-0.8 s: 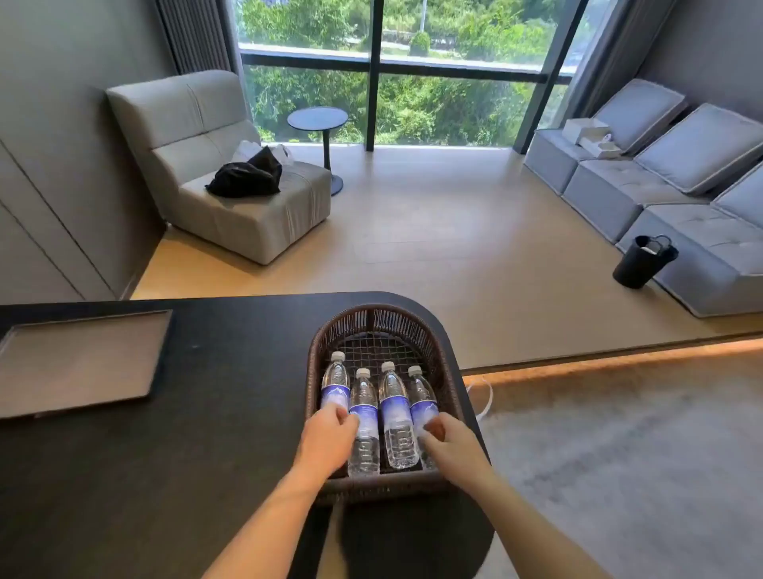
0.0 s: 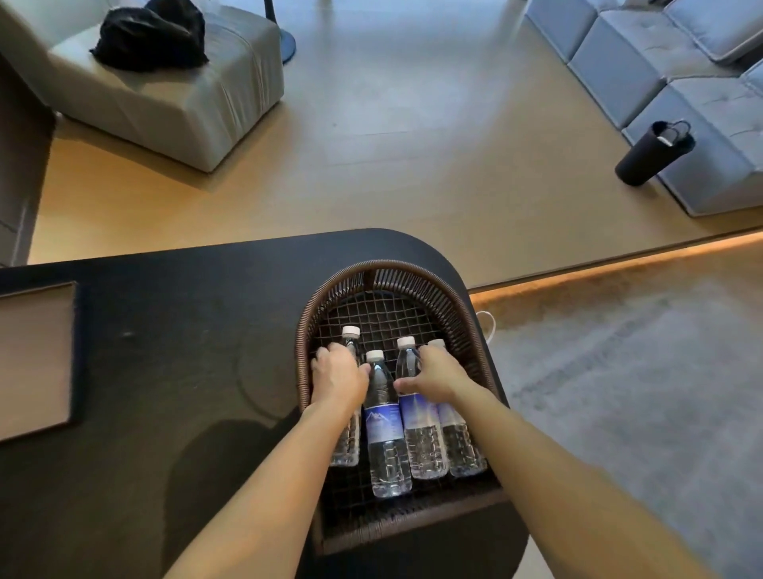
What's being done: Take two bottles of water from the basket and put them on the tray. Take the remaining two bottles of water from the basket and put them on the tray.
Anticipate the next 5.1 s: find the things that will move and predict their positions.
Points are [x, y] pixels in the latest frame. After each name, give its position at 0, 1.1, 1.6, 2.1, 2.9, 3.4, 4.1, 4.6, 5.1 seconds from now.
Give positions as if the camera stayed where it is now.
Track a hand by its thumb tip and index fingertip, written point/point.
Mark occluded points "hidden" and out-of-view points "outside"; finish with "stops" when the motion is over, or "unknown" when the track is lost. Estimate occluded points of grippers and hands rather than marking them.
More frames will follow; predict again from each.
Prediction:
clear water bottle with blue label: [347, 400] outside outside outside outside outside stops
clear water bottle with blue label: [454, 415] outside outside outside outside outside stops
left hand: [364, 361]/[336, 353] outside outside outside outside outside outside [358, 503]/[347, 498] [393, 384]/[367, 383]
right hand: [395, 387]/[411, 374] outside outside outside outside outside outside [426, 528]/[447, 497] [410, 390]/[429, 372]

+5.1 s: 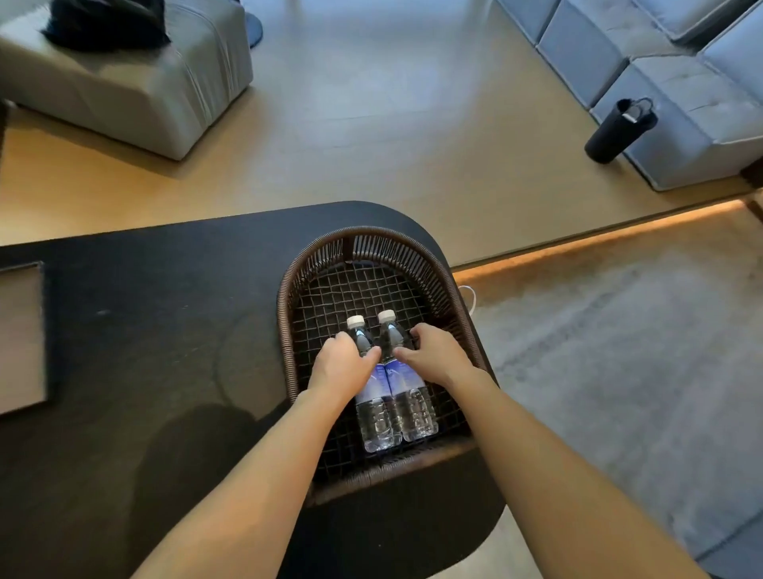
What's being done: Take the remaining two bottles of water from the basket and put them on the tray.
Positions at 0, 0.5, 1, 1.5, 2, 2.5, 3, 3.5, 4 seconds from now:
clear water bottle with blue label: [372, 388] [370, 387] [365, 405] [232, 570] outside outside outside outside outside
clear water bottle with blue label: [405, 378] [406, 380] [414, 389] [359, 541] outside outside outside outside outside
left hand: [377, 346]/[351, 348] [379, 353]/[362, 350] [390, 397]/[371, 367] [280, 566]/[234, 493] outside outside outside outside outside
right hand: [393, 351]/[411, 335] [387, 363]/[400, 356] [397, 395]/[413, 357] [335, 552]/[381, 496] outside outside outside outside outside

